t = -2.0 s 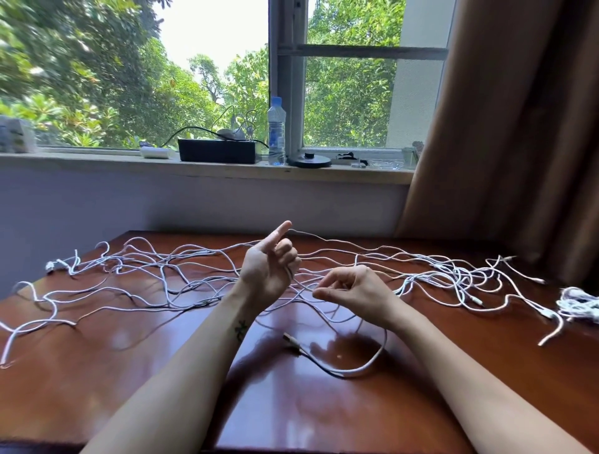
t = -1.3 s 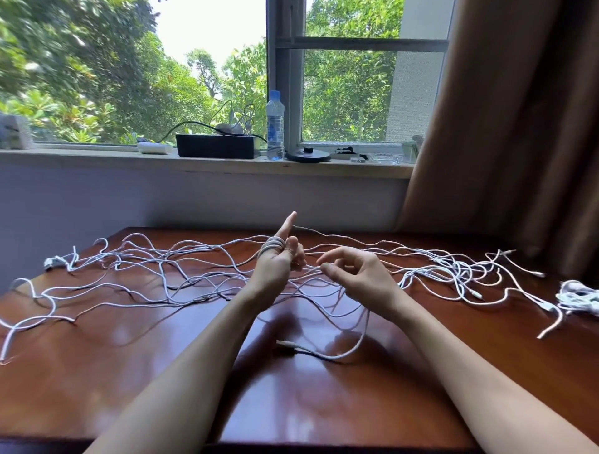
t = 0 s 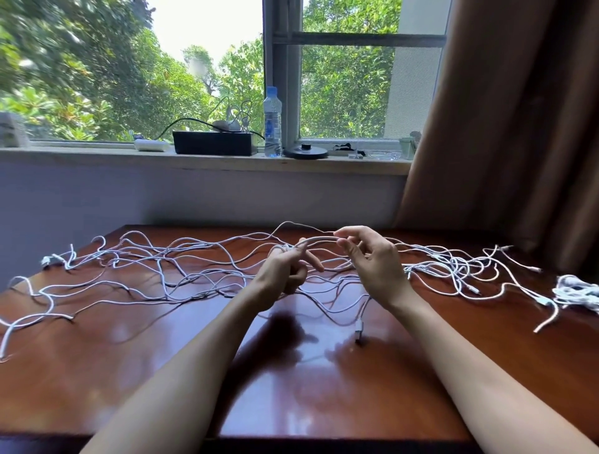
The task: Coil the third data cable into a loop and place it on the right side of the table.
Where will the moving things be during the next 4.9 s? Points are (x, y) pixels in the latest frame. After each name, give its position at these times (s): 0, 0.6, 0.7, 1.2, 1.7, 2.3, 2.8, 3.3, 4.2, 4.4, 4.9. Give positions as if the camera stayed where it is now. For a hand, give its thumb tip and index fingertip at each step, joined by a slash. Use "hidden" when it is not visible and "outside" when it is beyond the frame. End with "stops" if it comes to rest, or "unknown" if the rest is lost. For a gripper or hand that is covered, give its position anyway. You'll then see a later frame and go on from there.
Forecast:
white data cable: (298, 246) (287, 257) (284, 254) (269, 247) (278, 251) (293, 264) (305, 276) (306, 278) (327, 250) (328, 250) (326, 265)
left hand: (309, 240)/(321, 270) (297, 242)/(311, 265) (292, 238)/(308, 260) (270, 229)/(284, 233) (264, 221)/(281, 214) (286, 226)/(298, 224) (290, 227)/(341, 286) (290, 229)/(328, 294) (320, 249)/(324, 254) (315, 246)/(318, 258) (309, 250)/(314, 269)
right hand: (339, 240)/(338, 236) (337, 247)/(340, 250) (335, 250)/(343, 257) (324, 267)/(326, 270) (312, 286)/(302, 282) (321, 261)/(319, 248) (312, 270)/(305, 251) (315, 270)/(316, 265) (342, 241)/(344, 251) (343, 240)/(344, 249) (350, 239)/(345, 242)

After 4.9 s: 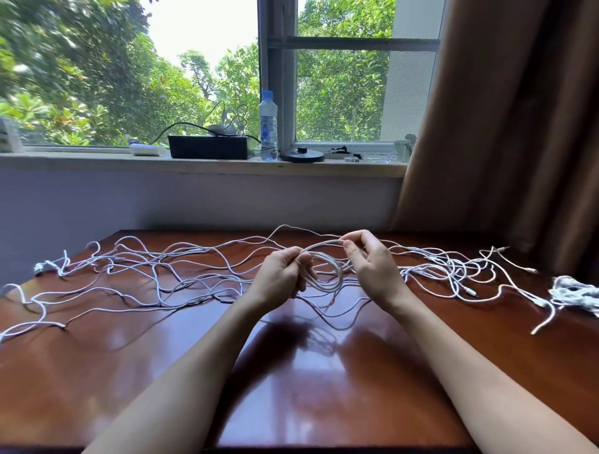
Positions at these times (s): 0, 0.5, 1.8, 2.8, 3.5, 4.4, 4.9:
white data cable: (323, 269) (312, 251) (316, 261) (340, 265) (333, 254) (308, 248) (320, 248)
left hand: (305, 254)/(310, 273) (294, 237)/(302, 256) (304, 244)/(311, 257) (320, 255)/(327, 264) (316, 251)/(324, 256) (287, 242)/(300, 242) (308, 248)/(312, 245)
right hand: (346, 243)/(341, 245) (330, 261)/(330, 262) (329, 247)/(326, 256) (355, 230)/(346, 246) (335, 248)/(327, 250) (305, 262)/(301, 276) (320, 258)/(314, 266)

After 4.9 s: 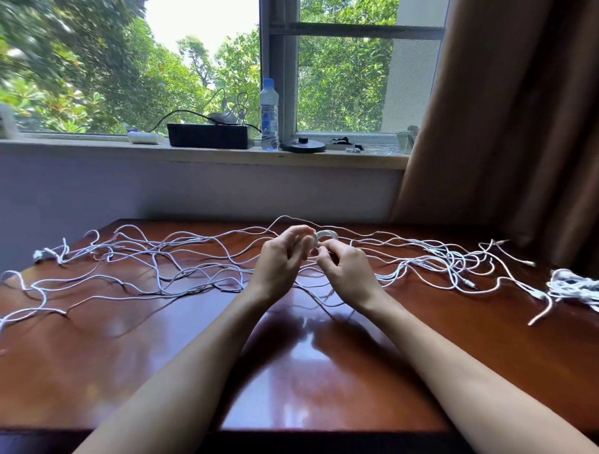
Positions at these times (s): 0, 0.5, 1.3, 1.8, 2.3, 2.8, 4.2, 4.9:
white data cable: (321, 239) (312, 237) (310, 235) (317, 237) (322, 240) (322, 245) (321, 257) (323, 255)
left hand: (309, 238)/(313, 235) (309, 242)/(304, 238) (305, 244)/(302, 242) (312, 248)/(306, 247) (317, 251)/(312, 248) (316, 252)/(313, 250) (316, 263)/(322, 256) (314, 259)/(317, 254)
right hand: (321, 248)/(314, 256) (318, 252)/(310, 251) (320, 245)/(318, 245) (324, 242)/(321, 252) (325, 241)/(323, 255) (327, 242)/(327, 233) (329, 253)/(320, 238) (328, 259)/(337, 252)

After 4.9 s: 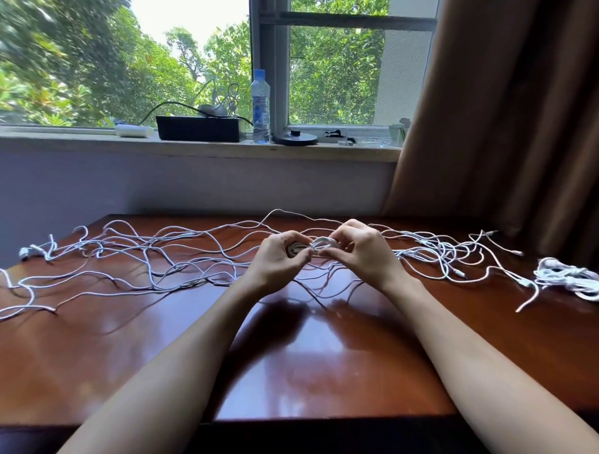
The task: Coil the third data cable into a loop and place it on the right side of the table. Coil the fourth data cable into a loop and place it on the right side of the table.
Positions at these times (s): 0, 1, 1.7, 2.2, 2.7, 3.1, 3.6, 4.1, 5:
white data cable: (315, 246) (449, 249) (561, 275) (574, 284) (573, 284) (561, 283) stops
white data cable: (490, 268) hidden hidden hidden (527, 267) (511, 266) (496, 262) (490, 251) (365, 223)
left hand: (307, 252)/(310, 247) (444, 253)/(435, 242) (552, 280)/(542, 271) (561, 286)/(551, 277) (521, 276)/(520, 270) (485, 274)/(481, 271) (475, 270)/(476, 270) (466, 250)/(465, 252) (350, 236)/(347, 238)
right hand: (321, 252)/(330, 244) (456, 256)/(470, 250) (579, 280)/(585, 278) (592, 292)/outside (587, 292)/(593, 278) (538, 280)/(538, 271) (496, 270)/(489, 260) (498, 256)/(495, 253) (379, 226)/(375, 224)

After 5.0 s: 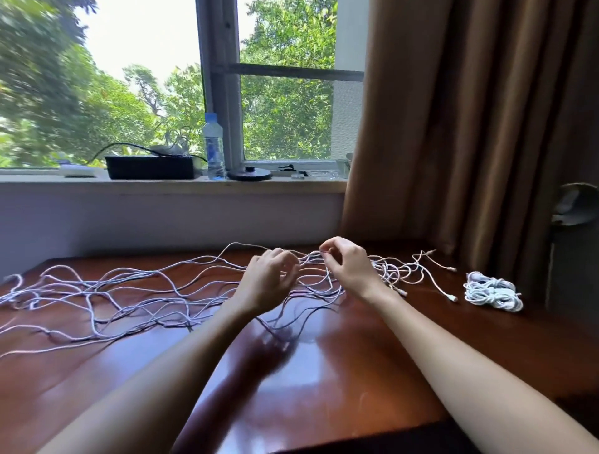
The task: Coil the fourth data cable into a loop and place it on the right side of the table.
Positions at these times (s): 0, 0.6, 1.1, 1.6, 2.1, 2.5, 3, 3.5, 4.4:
white data cable: (309, 255) (277, 275) (265, 260) (255, 254) (246, 258) (242, 283) (243, 289) (244, 286) (247, 280)
left hand: (298, 266)/(296, 268) (262, 281)/(262, 286) (244, 264)/(248, 276) (227, 250)/(234, 263) (222, 245)/(237, 261) (214, 246)/(234, 242) (196, 245)/(217, 235) (221, 243)/(231, 231) (239, 257)/(250, 263)
right hand: (326, 255)/(322, 253) (299, 261)/(288, 262) (289, 263)/(285, 264) (278, 267)/(276, 259) (275, 275)/(270, 273) (258, 295)/(250, 288) (263, 293)/(258, 288) (261, 284)/(279, 283) (267, 281)/(254, 279)

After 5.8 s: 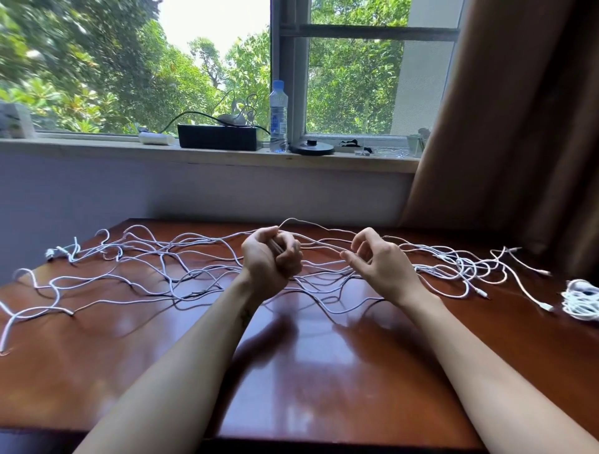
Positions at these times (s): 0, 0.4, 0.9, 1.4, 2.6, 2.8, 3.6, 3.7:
white data cable: (316, 243) (304, 261) (293, 274) (293, 275) (306, 247) (306, 243) (296, 253) (295, 253)
left hand: (281, 232)/(290, 253) (267, 221)/(281, 217) (261, 216)/(270, 206) (291, 218)/(293, 201) (314, 257)/(294, 267) (305, 244)/(297, 270) (302, 240)/(314, 278) (302, 239)/(315, 273)
right hand: (342, 253)/(353, 251) (328, 279)/(338, 270) (319, 294)/(310, 281) (329, 292)/(314, 275) (342, 238)/(344, 238) (339, 242)/(340, 236) (350, 240)/(350, 239) (352, 241)/(354, 240)

